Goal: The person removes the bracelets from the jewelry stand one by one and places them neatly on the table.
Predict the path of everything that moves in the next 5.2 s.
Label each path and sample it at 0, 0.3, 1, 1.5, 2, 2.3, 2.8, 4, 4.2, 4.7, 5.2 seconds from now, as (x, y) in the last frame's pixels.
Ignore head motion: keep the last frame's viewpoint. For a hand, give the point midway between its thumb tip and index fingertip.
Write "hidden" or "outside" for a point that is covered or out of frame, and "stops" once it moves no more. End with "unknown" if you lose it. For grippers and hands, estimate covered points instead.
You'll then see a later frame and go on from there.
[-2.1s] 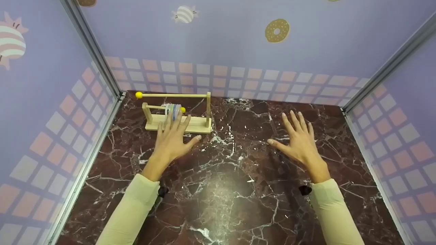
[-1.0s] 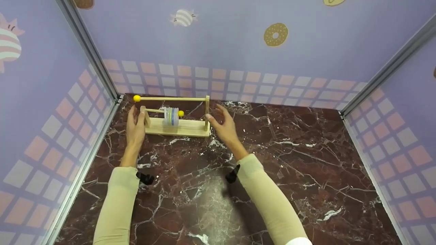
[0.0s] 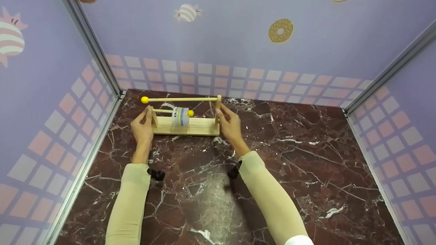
wooden jewelry stand: (185, 120) (200, 125) (245, 142) (254, 142) stops
lavender bracelet: (187, 116) (202, 120) (249, 138) (257, 139) (257, 139) (257, 139) (257, 138) (246, 164) (234, 164) (225, 166) (224, 167)
pale pink bracelet: (184, 116) (200, 120) (246, 138) (254, 139) stops
blue bracelet: (182, 116) (198, 120) (244, 138) (253, 139) stops
yellow-green bracelet: (179, 116) (196, 120) (241, 138) (250, 138) stops
pale gray-blue bracelet: (177, 116) (193, 120) (239, 138) (248, 138) stops
left hand: (148, 106) (164, 107) (211, 126) (221, 125) stops
right hand: (216, 104) (235, 108) (280, 126) (289, 129) (278, 141) (258, 138) (252, 136) (241, 160) (230, 161) (220, 163) (220, 163)

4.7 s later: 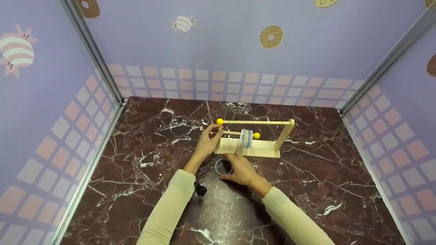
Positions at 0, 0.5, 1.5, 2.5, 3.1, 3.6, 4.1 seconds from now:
pale pink bracelet: (251, 139) (251, 139) (250, 139) (250, 139) (258, 140) (258, 152) (243, 167)
right hand: (219, 164) (218, 164) (242, 139) (247, 136) (253, 136) (254, 149) (240, 165)

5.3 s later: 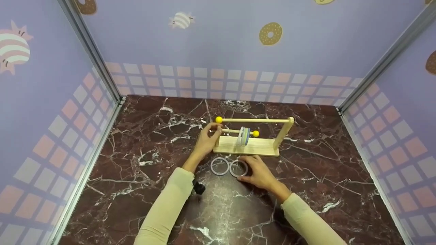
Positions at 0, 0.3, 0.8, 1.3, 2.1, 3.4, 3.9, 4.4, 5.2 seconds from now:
blue bracelet: (248, 136) (248, 136) (248, 136) (248, 136) (247, 136) (255, 138) (260, 144) (257, 158) (256, 164)
right hand: (236, 165) (236, 166) (235, 166) (239, 156) (242, 133) (251, 135) (256, 141) (254, 155) (253, 162)

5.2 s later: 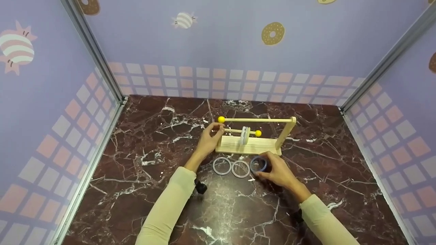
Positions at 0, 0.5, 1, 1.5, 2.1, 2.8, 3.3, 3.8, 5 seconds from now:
right hand: (256, 162) (255, 164) (256, 164) (255, 164) (258, 148) (247, 133) stops

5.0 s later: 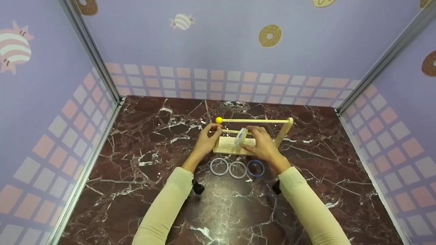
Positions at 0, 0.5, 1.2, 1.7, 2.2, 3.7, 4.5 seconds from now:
yellow-green bracelet: (245, 137) (247, 137) (259, 142) (269, 153) (275, 164) stops
right hand: (242, 134) (243, 134) (257, 138) (268, 150) (272, 161) stops

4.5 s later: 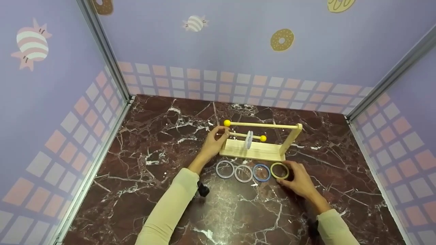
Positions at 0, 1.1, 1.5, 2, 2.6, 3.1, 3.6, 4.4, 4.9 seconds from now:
right hand: (277, 168) (279, 164) (269, 150) (256, 138) (250, 137) (249, 136) (246, 137) (248, 138) (250, 137)

